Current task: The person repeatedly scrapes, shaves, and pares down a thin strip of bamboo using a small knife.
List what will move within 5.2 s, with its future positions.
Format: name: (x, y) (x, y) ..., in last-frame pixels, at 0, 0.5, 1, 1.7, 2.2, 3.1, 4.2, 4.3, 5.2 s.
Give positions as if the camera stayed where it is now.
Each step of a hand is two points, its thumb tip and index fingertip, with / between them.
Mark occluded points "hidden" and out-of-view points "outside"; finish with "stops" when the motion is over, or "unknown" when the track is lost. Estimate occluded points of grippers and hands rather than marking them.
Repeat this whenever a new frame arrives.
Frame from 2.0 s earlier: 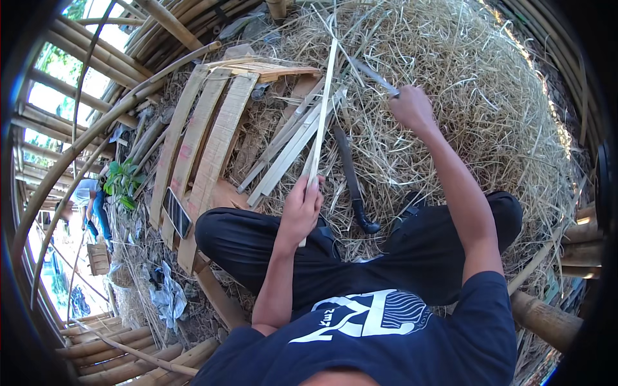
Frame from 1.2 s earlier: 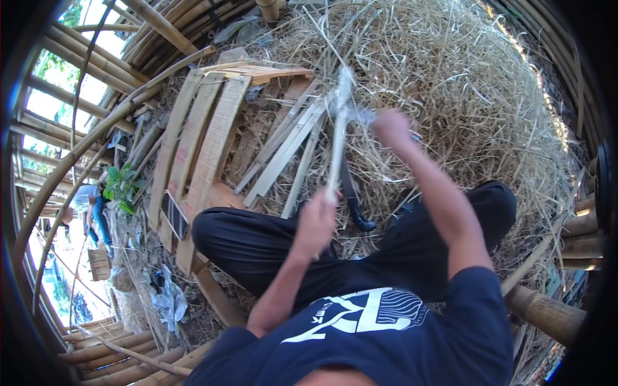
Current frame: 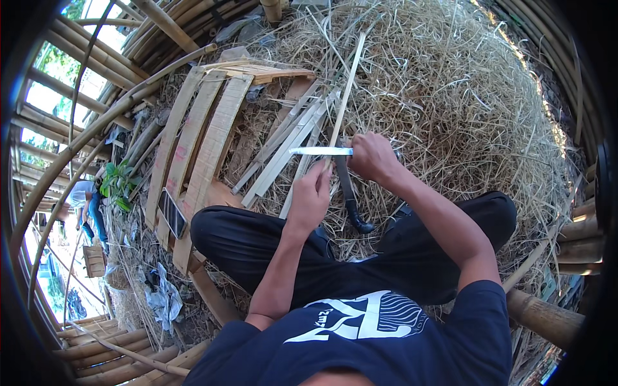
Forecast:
thin bamboo strip: (336, 133) (335, 188) (323, 171) (320, 158) (331, 195) (317, 162) (310, 180) (309, 173) (310, 201)
small knife with black handle: (343, 152) (387, 110) (361, 91) (342, 144) (380, 110) (348, 132) (338, 139) (325, 153) (362, 102)
left hand: (329, 167)/(333, 165) (325, 229)/(331, 224) (313, 210)/(322, 208) (320, 167)/(326, 161) (330, 205)/(337, 193) (319, 156)/(328, 153) (317, 175)/(317, 162) (317, 166)/(317, 153) (311, 208)/(310, 189)
right hand: (355, 150)/(358, 155) (404, 115)/(407, 117) (347, 90)/(349, 114) (355, 151)/(362, 152) (392, 119)/(394, 119) (351, 134)/(359, 143) (347, 146)/(353, 147) (340, 159)/(347, 159) (352, 105)/(355, 128)

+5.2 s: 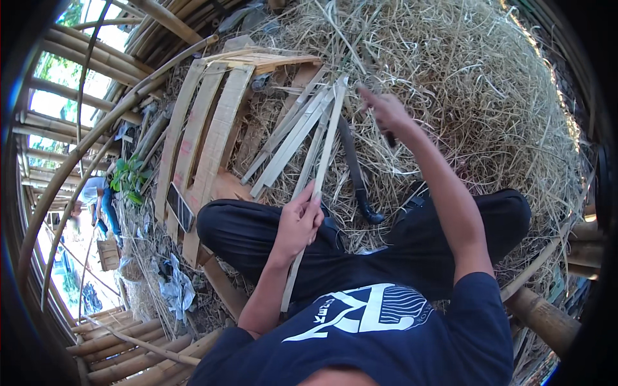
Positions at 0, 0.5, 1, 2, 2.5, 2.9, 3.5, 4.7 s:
thin bamboo strip: (317, 193) (319, 174) (313, 169) (301, 195) (311, 193) (313, 199) (330, 163) (331, 152)
small knife with black handle: (370, 89) (365, 87) (337, 138) (350, 107) (347, 133) (366, 88) (367, 99) (352, 95)
left hand: (318, 200)/(317, 180) (329, 157)/(334, 157) (325, 151)/(329, 145) (301, 163)/(313, 160) (320, 160)/(331, 158) (320, 169)/(330, 164) (331, 173)/(340, 169) (327, 167)/(334, 160)
right hand: (359, 92)/(364, 115) (353, 89)/(363, 108) (352, 142)/(354, 145) (358, 118)/(364, 123) (357, 137)/(361, 140) (356, 101)/(364, 125) (356, 98)/(365, 116) (332, 112)/(339, 129)

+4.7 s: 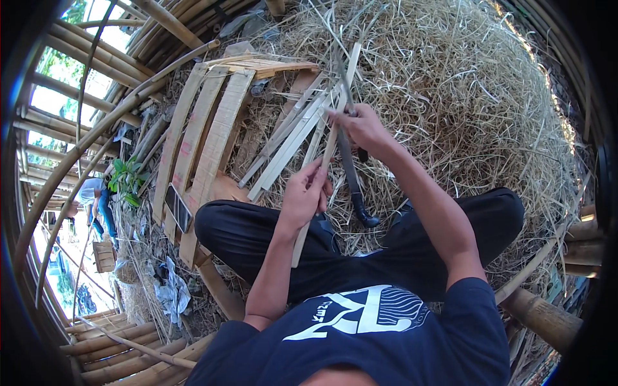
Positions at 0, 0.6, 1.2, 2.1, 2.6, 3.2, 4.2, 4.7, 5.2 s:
thin bamboo strip: (327, 154) (319, 133) (320, 176) (332, 173) (315, 146) (315, 139) (326, 136) (328, 134) (323, 159)
small knife with black handle: (349, 99) (328, 150) (426, 98) (418, 103) (328, 150) (326, 146) (359, 112) (333, 155) (416, 92)
left hand: (323, 169)/(331, 162) (317, 160)/(322, 160) (315, 209)/(323, 209) (317, 207)/(317, 190) (312, 174)/(317, 161) (311, 175)/(317, 161) (318, 176)/(326, 173) (318, 167)/(324, 165) (311, 202)/(316, 193)
right hand: (329, 116)/(336, 132) (338, 154)/(343, 158) (425, 102)/(431, 109) (406, 113)/(411, 117) (347, 151)/(350, 152) (341, 150)/(343, 151) (349, 112)/(355, 127) (343, 159)/(347, 161) (407, 104)/(410, 111)

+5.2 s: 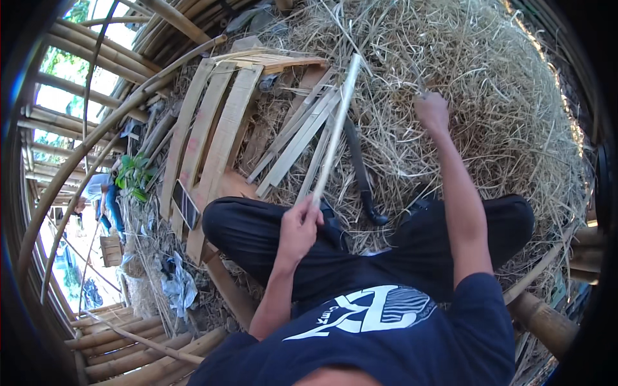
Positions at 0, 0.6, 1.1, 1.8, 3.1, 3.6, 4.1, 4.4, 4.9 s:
thin bamboo strip: (329, 157) (324, 126) (327, 169) (293, 161) (340, 151) (344, 135) (336, 150) (340, 186) (348, 187)
small knife with black handle: (422, 89) (349, 116) (356, 137) (388, 109) (381, 92) (366, 129) (359, 135) (433, 80) (395, 84)
left hand: (317, 202)/(322, 192) (319, 169)/(320, 166) (319, 185)/(317, 182) (277, 204)/(276, 194) (328, 187)/(336, 187) (340, 150)/(346, 152) (337, 160)/(343, 160) (330, 205)/(337, 205) (351, 177)/(358, 171)
right hand: (413, 101)/(416, 108) (344, 124)/(353, 135) (370, 142)/(372, 145) (387, 118)/(387, 121) (355, 94)/(358, 111) (370, 132)/(385, 136) (372, 128)/(377, 134) (428, 86)/(433, 92) (371, 92)/(376, 108)

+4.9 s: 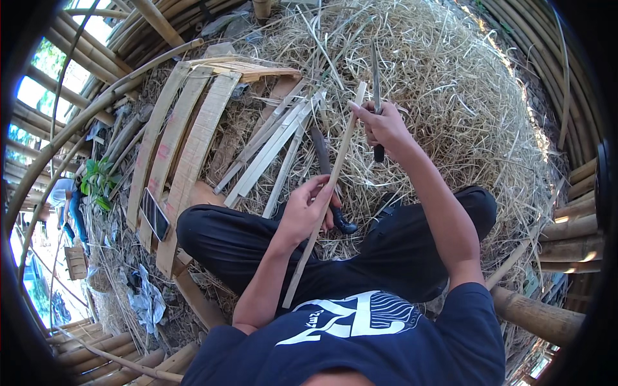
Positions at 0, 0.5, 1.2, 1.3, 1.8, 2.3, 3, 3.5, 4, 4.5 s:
thin bamboo strip: (326, 196) (309, 178) (314, 191) (309, 192) (309, 200) (298, 193) (287, 221) (289, 217) (305, 207) (294, 211)
small knife with black handle: (377, 99) (328, 145) (371, 112) (394, 91) (328, 158) (324, 168) (348, 131) (350, 131) (340, 137) (331, 162)
left hand: (331, 186)/(337, 181) (318, 163)/(325, 159) (314, 190)/(322, 190) (308, 192)/(317, 190) (319, 174)/(323, 169) (309, 174)/(319, 167) (296, 193)/(305, 184) (299, 201)/(307, 193) (321, 173)/(327, 166) (311, 173)/(319, 170)
right hand: (353, 105)/(356, 121) (338, 153)/(350, 153) (378, 124)/(379, 130) (395, 101)/(391, 112) (337, 164)/(351, 170) (335, 174)/(348, 174) (357, 138)/(359, 140) (345, 136)/(347, 150) (343, 146)/(353, 154) (342, 165)/(349, 164)

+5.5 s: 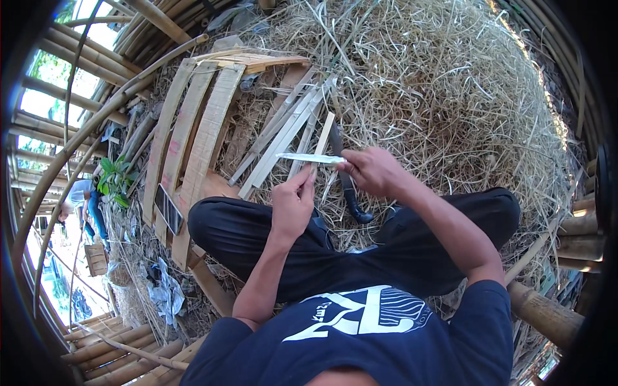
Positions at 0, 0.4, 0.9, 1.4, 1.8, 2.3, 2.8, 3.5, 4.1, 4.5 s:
thin bamboo strip: (296, 210) (293, 218) (295, 218) (272, 154) (240, 103) (325, 115) (343, 114) (339, 120) (334, 115) (340, 127)
small knife with black handle: (330, 159) (367, 106) (362, 124) (357, 116) (345, 132) (381, 94) (379, 80) (346, 143) (348, 137) (353, 140)
left hand: (311, 178)/(314, 165) (304, 178)/(314, 173) (306, 182)/(318, 180) (266, 113)/(277, 103) (203, 86)/(201, 81) (260, 126)/(237, 123) (324, 144)/(327, 156) (331, 149)/(336, 151) (324, 144)/(333, 142) (331, 151)/(340, 147)
right hand: (342, 163)/(352, 166) (375, 118)/(376, 127) (378, 132)/(379, 134) (345, 127)/(349, 146) (331, 139)/(338, 151) (385, 111)/(392, 113) (382, 101)/(388, 91) (354, 148)/(367, 152) (358, 139)/(369, 145) (363, 140)/(372, 144)

